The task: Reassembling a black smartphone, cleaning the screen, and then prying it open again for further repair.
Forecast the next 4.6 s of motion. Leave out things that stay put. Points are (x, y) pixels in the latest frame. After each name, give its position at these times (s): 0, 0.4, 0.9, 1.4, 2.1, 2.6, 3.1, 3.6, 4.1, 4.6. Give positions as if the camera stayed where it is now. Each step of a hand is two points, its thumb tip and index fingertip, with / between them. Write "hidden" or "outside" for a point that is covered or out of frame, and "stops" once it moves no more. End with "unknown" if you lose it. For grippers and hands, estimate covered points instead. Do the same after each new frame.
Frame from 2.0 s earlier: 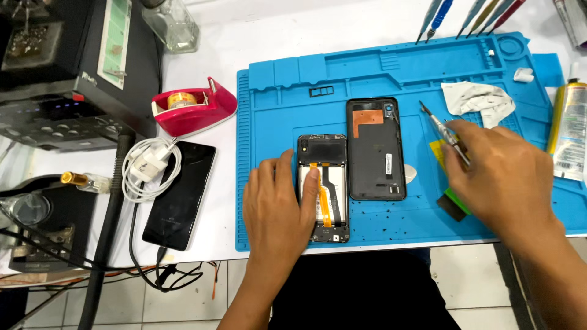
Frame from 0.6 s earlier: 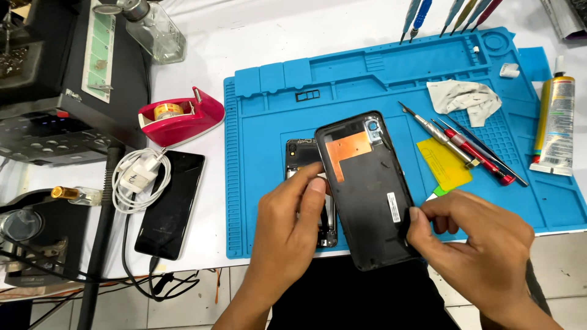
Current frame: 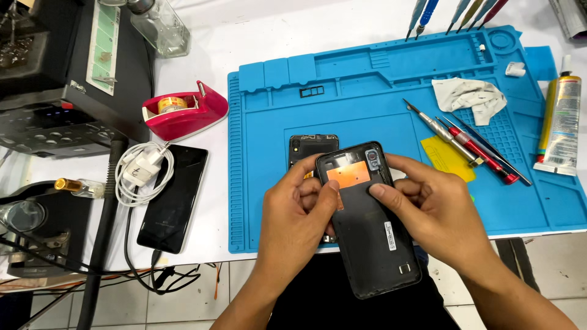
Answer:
black phone back cover: (369, 220) (375, 216) (369, 211) (406, 153) (442, 125) (380, 194) (391, 266) (394, 274) (385, 268) (324, 180)
left hand: (335, 181)/(337, 159) (341, 188)/(340, 168) (336, 185)/(338, 175) (344, 177)/(322, 122) (295, 171)/(281, 136) (334, 183)/(314, 129) (350, 218)/(369, 201) (356, 229)/(355, 228) (342, 220)/(347, 224) (283, 154)/(283, 157)
right hand: (374, 187)/(370, 161) (389, 177)/(376, 166) (398, 185)/(386, 164) (448, 146)/(455, 133) (479, 126)/(494, 120) (404, 155)/(405, 173) (373, 216)/(378, 233) (369, 234)/(359, 246) (372, 233)/(362, 243) (415, 145)/(397, 146)

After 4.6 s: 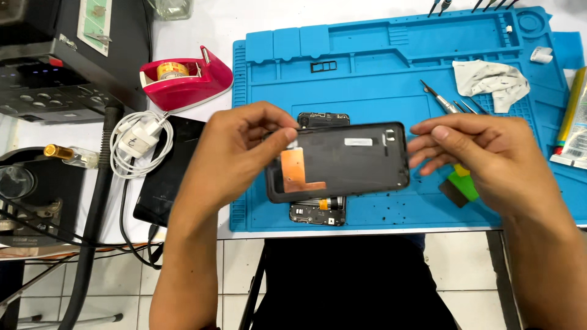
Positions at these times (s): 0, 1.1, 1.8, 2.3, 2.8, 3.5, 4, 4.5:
black phone back cover: (338, 162) (386, 204) (387, 205) (337, 173) (304, 158) (327, 171) (372, 199) (381, 207)
left hand: (295, 132)/(295, 135) (339, 176)/(340, 172) (335, 178)/(327, 140) (279, 154)/(279, 112) (251, 146)/(244, 105) (275, 155)/(270, 109) (326, 174)/(331, 128) (330, 184)/(337, 137)
right hand: (435, 130)/(414, 130) (416, 181)/(401, 166) (418, 181)/(403, 166) (430, 150)/(413, 155) (372, 195)/(363, 191) (398, 187)/(397, 182) (361, 163)/(363, 164) (368, 173)/(368, 168)

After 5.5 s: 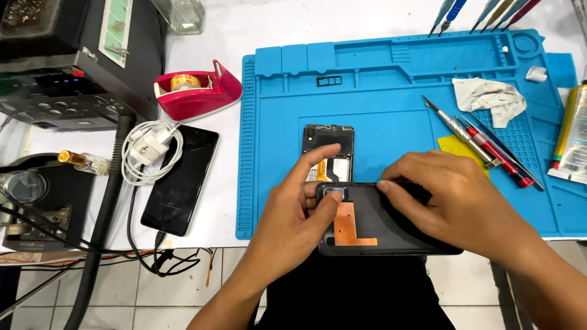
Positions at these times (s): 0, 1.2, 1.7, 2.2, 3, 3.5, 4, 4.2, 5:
black smartphone: (327, 174) (327, 181) (341, 175) (326, 156) (347, 149) (406, 150) (405, 141) (409, 134) (395, 147)
black phone back cover: (389, 218) (420, 169) (425, 162) (421, 151) (412, 152) (431, 153) (426, 155) hidden hidden
left hand: (339, 193)/(343, 149) (354, 200)/(298, 149) (338, 178)/(316, 137) (299, 155)/(320, 138) (347, 183)/(325, 130) (411, 188)/(401, 137) (412, 181)/(415, 141) (420, 176)/(422, 145) (405, 188)/(400, 158)
right hand: (382, 188)/(386, 186) (438, 179)/(412, 165) (447, 174)/(414, 158) (451, 174)/(422, 142) (471, 169)/(412, 143) (419, 186)/(404, 156) (415, 190)/(400, 161) (412, 188)/(401, 163) (405, 194)/(387, 163)

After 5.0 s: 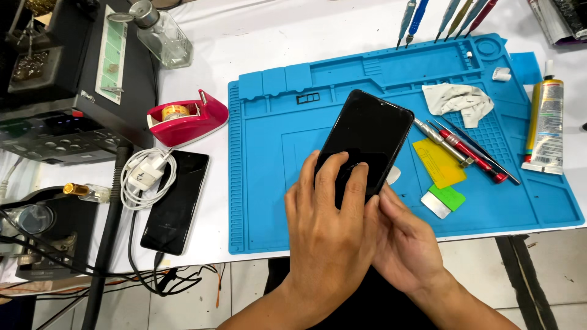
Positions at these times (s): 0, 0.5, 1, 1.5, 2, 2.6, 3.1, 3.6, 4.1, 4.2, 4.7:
black smartphone: (363, 154) (362, 156) (360, 162) (358, 198) (362, 227) (363, 219) (369, 226) (365, 249) (362, 255) (369, 258) (363, 240)
left hand: (369, 191)/(363, 164) (375, 192)/(359, 162) (367, 201)/(364, 169) (348, 219)/(330, 173) (357, 217)/(351, 204) (331, 211)/(331, 175) (313, 221)/(320, 209) (351, 245)/(350, 237) (361, 259)/(354, 240) (368, 256)/(364, 248) (352, 237)/(341, 230)
right hand: (382, 198)/(363, 170) (382, 197)/(369, 177) (368, 199)/(383, 221) (386, 209)/(381, 231) (404, 228)/(392, 222) (411, 210)/(405, 229) (420, 216)/(410, 228) (400, 257)/(397, 247) (394, 262)/(394, 249) (388, 262)/(394, 249) (376, 254)/(378, 220)

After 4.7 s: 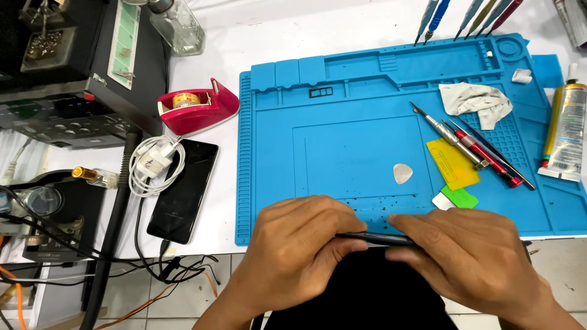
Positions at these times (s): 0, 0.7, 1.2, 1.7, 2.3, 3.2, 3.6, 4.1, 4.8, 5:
black smartphone: (378, 240) (371, 212) (352, 231) (378, 224) (374, 211) (385, 238) (355, 221) (356, 222) (384, 215) (392, 220)
left hand: (369, 237)/(358, 229) (343, 206)/(342, 194) (391, 228)/(392, 223) (382, 228)/(373, 199) (364, 205)/(356, 169) (386, 232)/(391, 226) (366, 213)/(358, 197) (364, 219)/(359, 216) (333, 206)/(340, 203) (382, 223)/(374, 208)
right hand: (388, 254)/(392, 221) (441, 210)/(424, 192) (415, 243)/(403, 220) (422, 222)/(405, 202) (437, 215)/(418, 186) (417, 236)/(403, 218) (407, 245)/(380, 207) (379, 223)/(369, 208) (407, 209)/(413, 194) (403, 216)/(409, 201)

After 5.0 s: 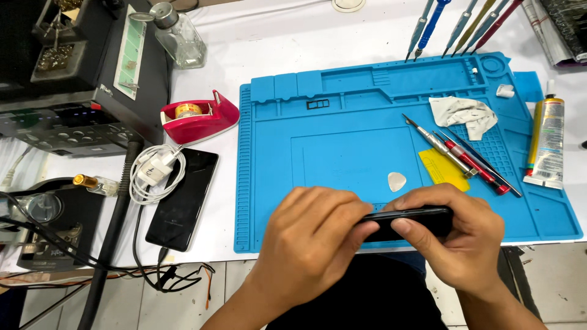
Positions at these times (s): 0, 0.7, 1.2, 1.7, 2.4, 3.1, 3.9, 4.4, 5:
black smartphone: (385, 225) (392, 231) (388, 213) (349, 177) (341, 165) (328, 172) (340, 202) (342, 198) (327, 179)
left hand: (376, 226)/(368, 212) (399, 259)/(373, 194) (369, 233)/(351, 160) (325, 181)/(328, 179) (351, 198)/(332, 161) (342, 194)/(322, 155) (362, 221)/(333, 183) (363, 216)/(335, 171) (343, 195)/(323, 170)
right hand: (396, 222)/(401, 207) (411, 226)/(418, 213) (408, 199)/(413, 189) (455, 165)/(462, 161) (372, 200)/(375, 165) (384, 206)/(376, 187) (388, 190)/(405, 224) (385, 175)/(407, 211) (362, 188)/(364, 195)

